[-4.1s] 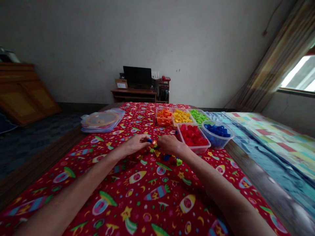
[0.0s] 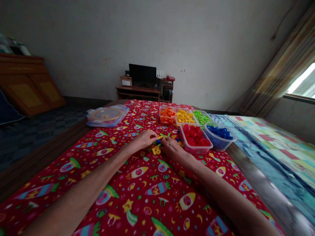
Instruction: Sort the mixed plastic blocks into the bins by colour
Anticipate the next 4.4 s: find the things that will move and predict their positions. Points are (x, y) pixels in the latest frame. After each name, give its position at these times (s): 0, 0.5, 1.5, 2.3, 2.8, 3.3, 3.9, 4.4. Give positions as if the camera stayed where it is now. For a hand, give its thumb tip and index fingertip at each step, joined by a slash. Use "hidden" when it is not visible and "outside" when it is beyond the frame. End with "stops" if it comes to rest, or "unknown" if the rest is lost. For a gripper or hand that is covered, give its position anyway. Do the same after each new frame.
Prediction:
bunch of green plastic blocks: hidden hidden (152, 143) (152, 143) (159, 142) (167, 142) hidden hidden
left hand: (157, 138)/(157, 141) (151, 135)/(151, 136) (147, 139)/(148, 138) (144, 144)/(152, 143) unknown
right hand: (163, 147)/(162, 146) (165, 139)/(166, 145) (178, 131)/(178, 136) (166, 149)/(166, 152) (163, 148)/(162, 150) (165, 131)/(162, 137) (195, 114)/(196, 118) (184, 111)/(182, 114)

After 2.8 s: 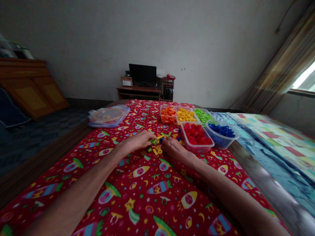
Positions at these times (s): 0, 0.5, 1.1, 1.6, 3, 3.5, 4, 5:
bunch of green plastic blocks: (160, 142) (168, 141) hidden hidden hidden hidden hidden hidden
right hand: (164, 147)/(163, 149) (166, 130)/(162, 137) (196, 112)/(197, 117) (184, 109)/(183, 113) (160, 130)/(158, 134) (157, 128)/(159, 131) (154, 129)/(158, 133) (171, 120)/(170, 126)

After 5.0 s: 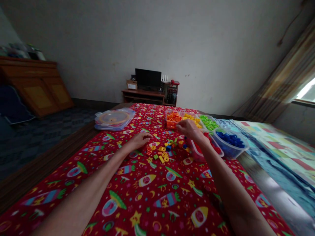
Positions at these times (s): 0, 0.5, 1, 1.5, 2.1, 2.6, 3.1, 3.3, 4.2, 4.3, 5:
left hand: (150, 139)/(152, 140) (144, 152)/(147, 149) (147, 148)/(149, 150) (145, 152)/(149, 150) (162, 135)/(160, 134) (161, 132)/(163, 130) (150, 145)/(151, 144) (147, 152)/(150, 149) (149, 149)/(149, 147) (150, 146)/(151, 145) (163, 137)/(156, 146)
right hand: (178, 126)/(178, 132) (174, 145)/(171, 145) (171, 138)/(171, 137) (160, 154)/(157, 153) (161, 138)/(165, 143) (159, 129)/(159, 133) (172, 120)/(173, 124) (174, 109)/(176, 109) (179, 144)/(177, 144) (177, 143)/(176, 143) (165, 142)/(164, 143)

